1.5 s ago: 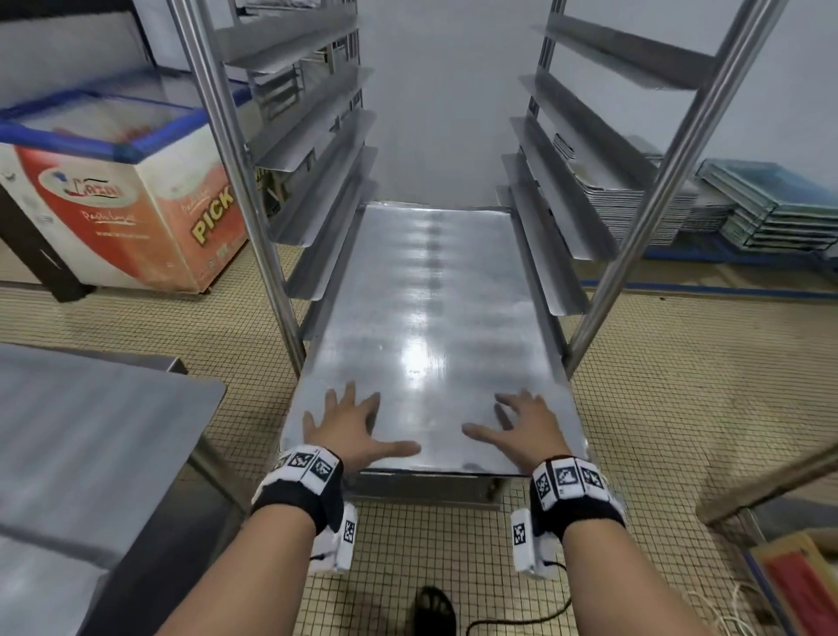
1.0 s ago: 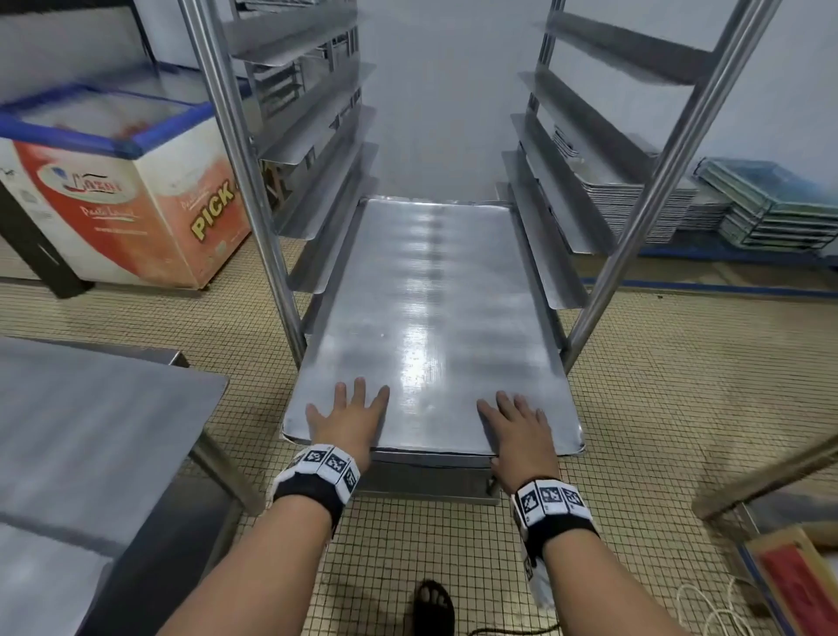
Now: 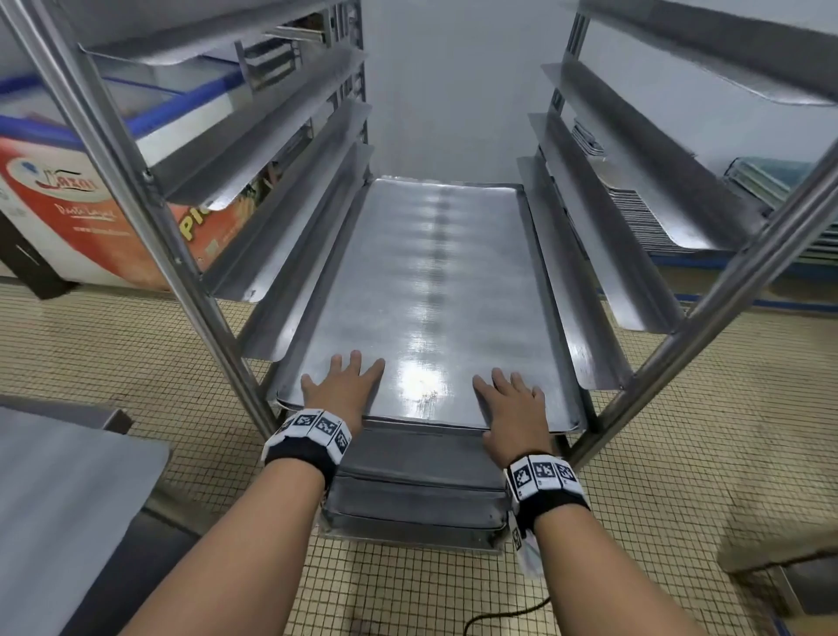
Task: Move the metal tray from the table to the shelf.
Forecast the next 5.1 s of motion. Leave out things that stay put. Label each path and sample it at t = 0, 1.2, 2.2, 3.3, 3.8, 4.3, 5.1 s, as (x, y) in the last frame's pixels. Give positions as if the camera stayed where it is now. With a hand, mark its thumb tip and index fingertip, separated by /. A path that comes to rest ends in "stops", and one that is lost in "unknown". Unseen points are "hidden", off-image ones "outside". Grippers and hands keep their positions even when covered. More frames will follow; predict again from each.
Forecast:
flat metal tray: (435, 286) (414, 307) stops
left hand: (338, 419)/(380, 360) outside/(120, 593) unknown
right hand: (488, 429)/(477, 375) (253, 581)/(267, 551) outside outside outside outside outside

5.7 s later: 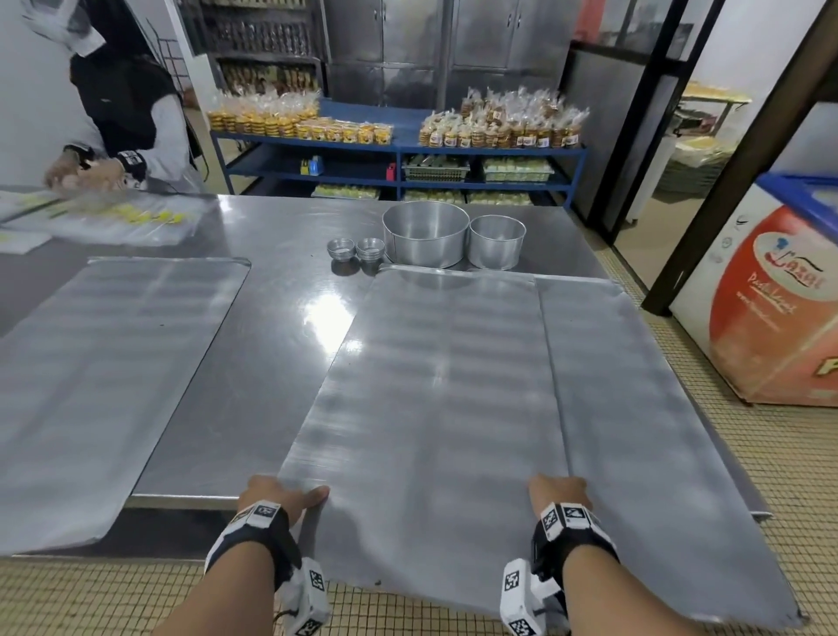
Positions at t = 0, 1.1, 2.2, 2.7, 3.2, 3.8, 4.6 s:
flat metal tray: (445, 413) (393, 524) (384, 546) (308, 625) outside hidden hidden
left hand: (333, 494)/(277, 503) outside/(209, 606) (280, 498)/(250, 521) (247, 509)/(238, 504) (224, 586)/(231, 564) outside outside
right hand: (539, 494)/(563, 496) outside (507, 606)/outside outside outside unknown

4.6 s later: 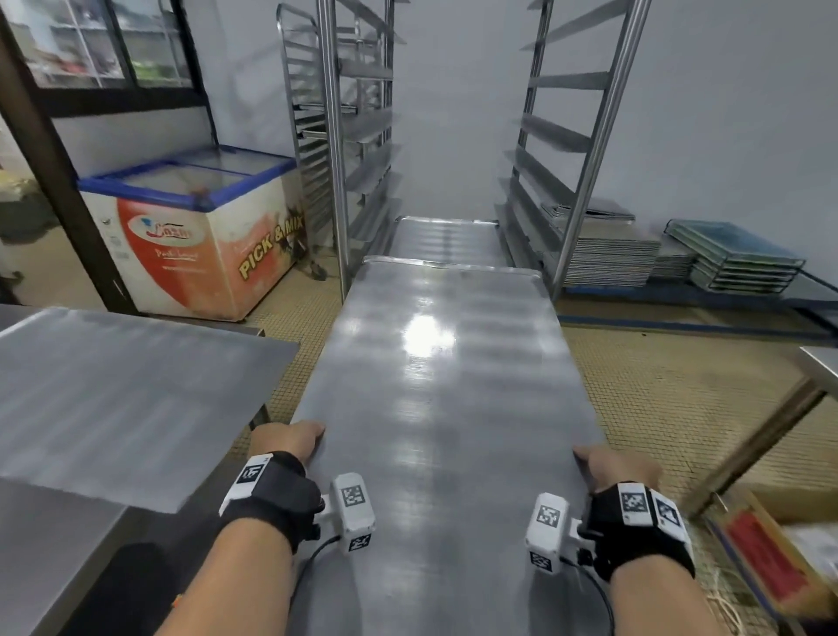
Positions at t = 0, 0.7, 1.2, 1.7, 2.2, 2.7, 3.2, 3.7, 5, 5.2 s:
flat metal tray: (445, 420) (445, 335) (449, 299) (451, 288) (448, 277) (447, 269) (448, 260) (450, 240) stops
left hand: (328, 426)/(306, 435) (357, 347)/(341, 353) (370, 299)/(358, 303) (373, 283)/(359, 291) (395, 285)/(368, 289) (427, 365)/(420, 311) (411, 339)/(419, 294) (418, 303)/(426, 268) (380, 308)/(377, 291) (327, 331)/(315, 316)
right hand: (574, 457)/(591, 470) (528, 353)/(543, 363) (526, 304)/(538, 314) (525, 287)/(539, 297) (503, 287)/(527, 295) (469, 361)/(486, 316) (485, 338)/(478, 299) (487, 301)/(477, 272) (450, 298)/(455, 273) (400, 305)/(398, 283)

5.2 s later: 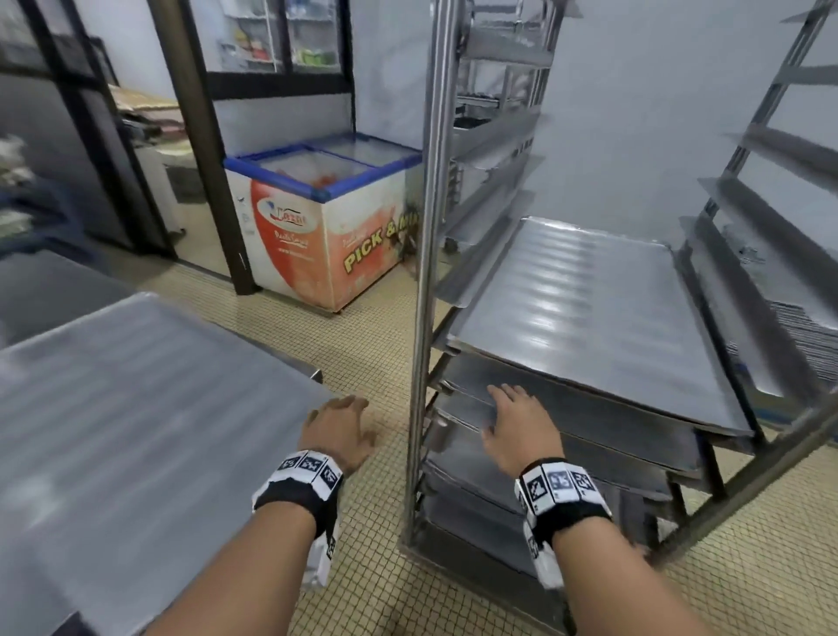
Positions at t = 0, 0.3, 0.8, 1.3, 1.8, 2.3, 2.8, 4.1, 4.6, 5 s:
flat metal tray: (138, 426) (138, 426) (152, 418) (177, 435) (169, 466) outside outside hidden hidden hidden
left hand: (373, 428)/(365, 396) (256, 474)/(230, 454) (232, 538)/(167, 519) (259, 578)/(155, 574) outside outside unknown
right hand: (484, 419)/(490, 378) (374, 416)/(371, 392) (301, 439)/(307, 407) (292, 481)/(328, 405) (294, 512)/(344, 440) unknown

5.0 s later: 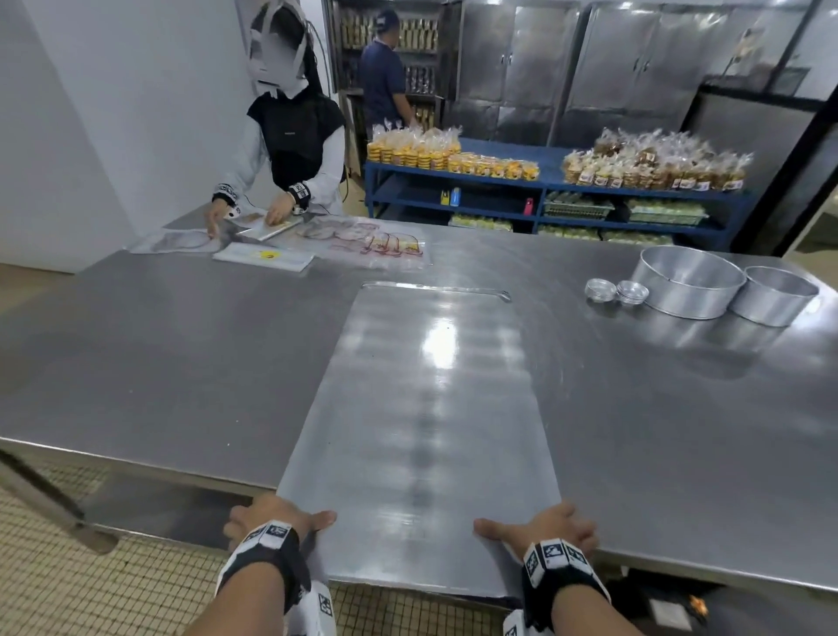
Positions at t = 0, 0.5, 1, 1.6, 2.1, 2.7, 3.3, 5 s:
flat metal tray: (426, 417) (425, 420) (449, 509) (472, 617) (466, 587) (472, 562) outside hidden
flat metal tray: (426, 420) (432, 424) (443, 465) (459, 525) (461, 569) (456, 563) outside hidden
left hand: (334, 512)/(270, 519) (344, 526)/(290, 532) outside outside (370, 568)/(331, 586) (381, 567)/(342, 571) outside/(525, 618) unknown
right hand: (473, 522)/(568, 518) (481, 534)/(571, 538) outside outside (561, 621)/outside (569, 634)/outside outside unknown

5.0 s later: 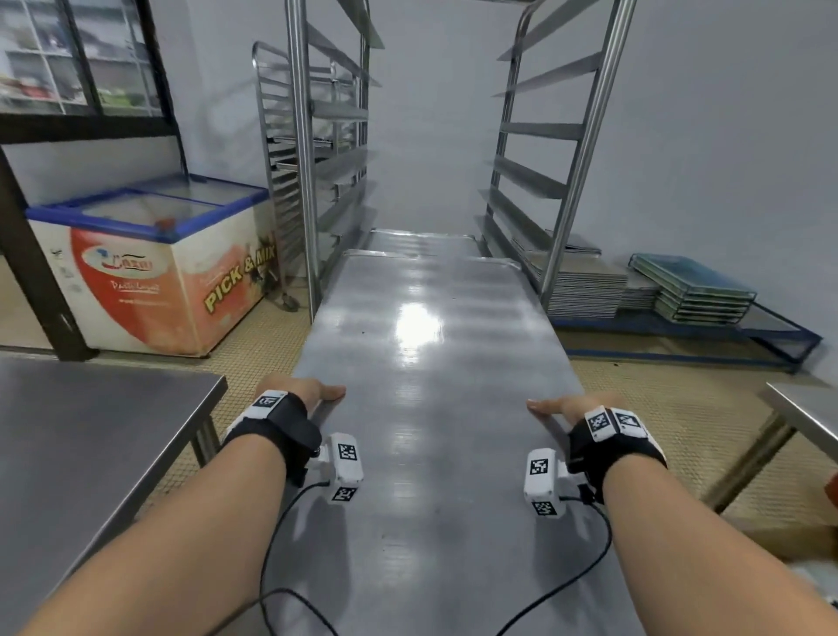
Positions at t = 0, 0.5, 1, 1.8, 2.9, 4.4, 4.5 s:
flat metal tray: (432, 407) (435, 345) (437, 305) (434, 290) (437, 271) (432, 232) (432, 232)
flat metal tray: (432, 409) (435, 347) (437, 307) (434, 292) (437, 273) (432, 234) (432, 234)

